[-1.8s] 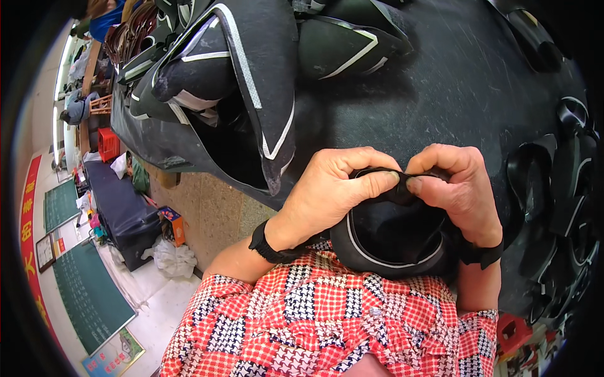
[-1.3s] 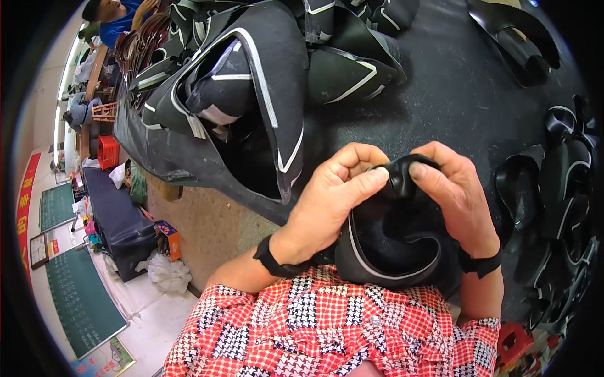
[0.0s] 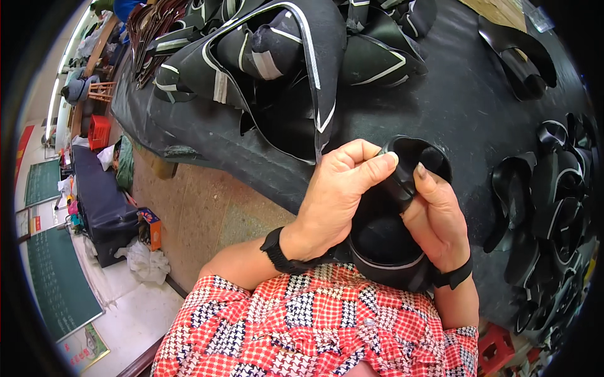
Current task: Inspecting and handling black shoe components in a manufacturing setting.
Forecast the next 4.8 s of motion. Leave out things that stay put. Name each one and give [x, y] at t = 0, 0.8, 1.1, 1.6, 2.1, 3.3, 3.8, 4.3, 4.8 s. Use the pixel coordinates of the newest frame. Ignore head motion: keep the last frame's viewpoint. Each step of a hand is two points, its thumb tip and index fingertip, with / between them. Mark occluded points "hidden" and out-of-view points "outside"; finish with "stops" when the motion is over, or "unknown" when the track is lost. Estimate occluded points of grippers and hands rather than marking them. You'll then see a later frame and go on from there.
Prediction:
black shoe upper with white tape trim: [396, 219] [400, 216] [397, 227] [400, 238] [400, 238] [398, 231] [396, 236] [393, 239] [391, 229]
left hand: [393, 159]/[396, 164] [388, 128]/[407, 157] [398, 178]/[405, 183] [398, 206]/[398, 206] [384, 196]/[379, 197] [390, 198]/[395, 190] [382, 202]/[384, 204] [346, 176]/[377, 195] [378, 193]/[377, 200]
right hand: [423, 164]/[397, 160] [426, 158]/[399, 153] [416, 180]/[392, 179] [411, 216]/[407, 189] [397, 199]/[399, 179] [431, 199]/[430, 192] [411, 200]/[413, 174] [398, 206]/[396, 188] [393, 197]/[392, 183]

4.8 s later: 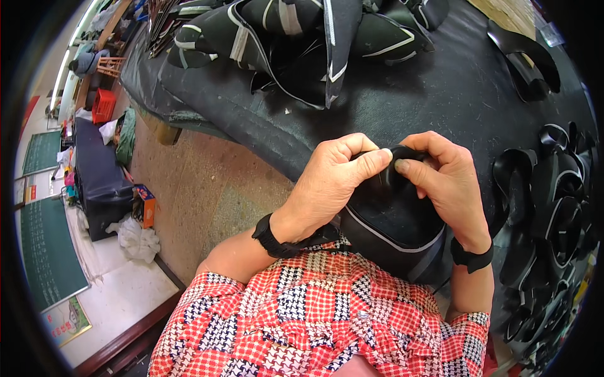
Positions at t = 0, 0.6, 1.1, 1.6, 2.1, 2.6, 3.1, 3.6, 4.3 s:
black shoe upper with white tape trim: [392, 215] [389, 218] [388, 216] [495, 166] [566, 118] stops
black shoe upper with white tape trim: hidden hidden outside outside outside [475, 111] [408, 187] [402, 177] [418, 182]
left hand: [388, 158]/[386, 167] [385, 140]/[386, 163] [392, 133]/[398, 145] [408, 195]/[424, 175] unknown
right hand: [402, 167]/[401, 153] [408, 160]/[411, 127] [401, 150]/[406, 130] [551, 85]/[555, 64] outside [484, 107]/[494, 93] [445, 142]/[466, 116] [436, 139]/[438, 125] [419, 122]/[414, 124]

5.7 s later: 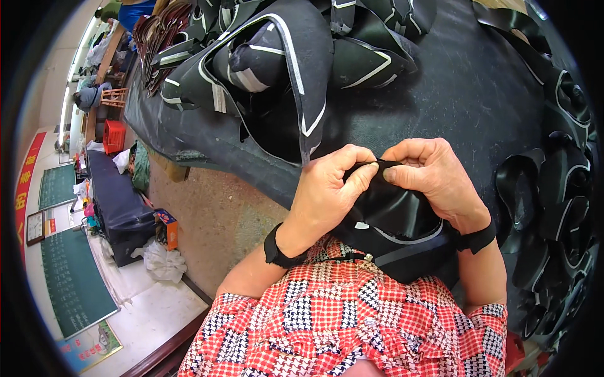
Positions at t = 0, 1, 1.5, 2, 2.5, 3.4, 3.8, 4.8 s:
black shoe upper with white tape trim: [396, 219] [396, 211] [395, 217] [392, 226] [392, 225] [403, 241] [390, 239] [389, 225]
left hand: [372, 170]/[371, 166] [378, 158]/[377, 155] [380, 168]/[375, 140] [380, 175]/[385, 161] [381, 177]/[386, 165] [394, 201]/[395, 202] [371, 202]/[369, 202] [378, 181]/[384, 186]
right hand: [388, 173]/[380, 165] [393, 163]/[387, 158] [402, 165]/[400, 163] [399, 174]/[398, 172] [403, 177]/[400, 171] [405, 198]/[403, 195] [379, 207]/[375, 200] [395, 225]/[401, 205]

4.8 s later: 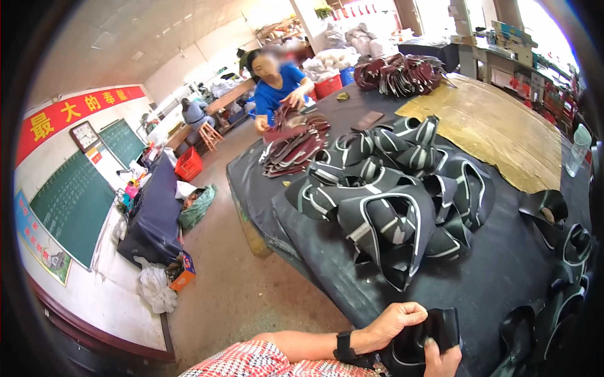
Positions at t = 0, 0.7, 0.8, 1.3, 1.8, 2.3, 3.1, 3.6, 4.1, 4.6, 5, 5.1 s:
black shoe upper with white tape trim: [423, 341] [432, 354] [435, 347] [450, 350] [438, 339] [428, 334] [424, 340] [431, 336] [440, 340] [437, 343] [441, 340] [443, 339]
left hand: [425, 313]/[426, 318] [432, 323]/[432, 327] [435, 319]/[436, 323] [450, 318]/[449, 321] [440, 325]/[448, 312] [432, 320]/[437, 314] [432, 326]/[433, 325] [429, 315]/[434, 317] [434, 339]/[438, 335] [431, 342]/[434, 339] [430, 339]/[435, 334] [432, 340]/[437, 333]
right hand: [429, 339]/[434, 330] [435, 356]/[440, 330] [438, 352]/[442, 322] [475, 351]/[485, 333] [452, 327]/[456, 318] [440, 319]/[440, 320] [438, 323]/[435, 326] [461, 322]/[459, 321] [459, 335]/[444, 328] [448, 335]/[443, 327] [451, 330]/[443, 325] [454, 329]/[446, 324]

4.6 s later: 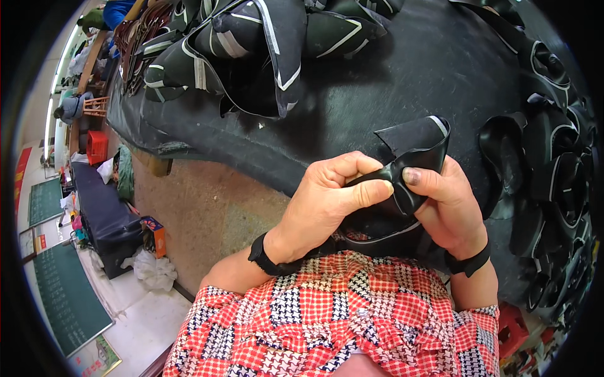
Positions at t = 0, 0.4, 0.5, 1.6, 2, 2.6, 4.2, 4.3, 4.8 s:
black shoe upper with white tape trim: [398, 187] [396, 184] [398, 182] [403, 172] [409, 174] [395, 172] [402, 153] [401, 151] [542, 81]
left hand: [386, 187]/[389, 179] [384, 180]/[389, 170] [388, 181]/[392, 168] [394, 167]/[398, 173] [389, 188]/[389, 178] [366, 131]/[388, 159] [394, 139]/[399, 144] [396, 144]/[397, 143] [396, 131]/[398, 134]
right hand: [410, 170]/[396, 158] [412, 160]/[397, 153] [416, 157]/[400, 151] [420, 155]/[401, 146] [418, 165]/[408, 143] [423, 148]/[405, 143] [427, 147]/[407, 133] [430, 148]/[410, 133] unknown

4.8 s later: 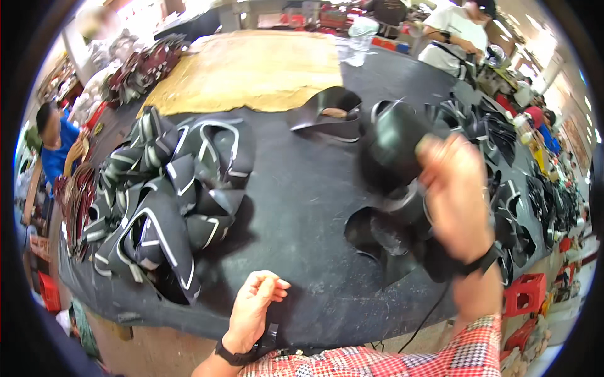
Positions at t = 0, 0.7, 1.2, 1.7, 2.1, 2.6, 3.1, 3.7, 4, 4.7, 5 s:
black shoe upper with white tape trim: [394, 146] [399, 123] stops
black shoe upper with white tape trim: [212, 221] [212, 221] [201, 141] [281, 222] [247, 267] [281, 313] [264, 318] [265, 287] [253, 304] [270, 310] [280, 319]
black shoe upper with white tape trim: [182, 179] [182, 179] [198, 222] [205, 223] stops
left hand: [274, 281]/[280, 279] [257, 295]/[245, 278] [189, 251]/[194, 222] [185, 279]/[189, 259] [274, 300]/[260, 275] [277, 320]/[276, 295] [252, 323]/[247, 298] [227, 300]/[208, 258] [221, 287]/[209, 272] [232, 291]/[231, 281] [247, 300]/[250, 291]
right hand: [429, 152]/[432, 159] [206, 192]/[215, 173] [252, 118]/[244, 95] [322, 186]/[323, 171] [300, 272]/[303, 252] [292, 344]/[265, 303] [269, 322]/[259, 297] [229, 313]/[211, 293] [244, 295]/[228, 280] [249, 288]/[247, 285] [264, 299]/[263, 291]

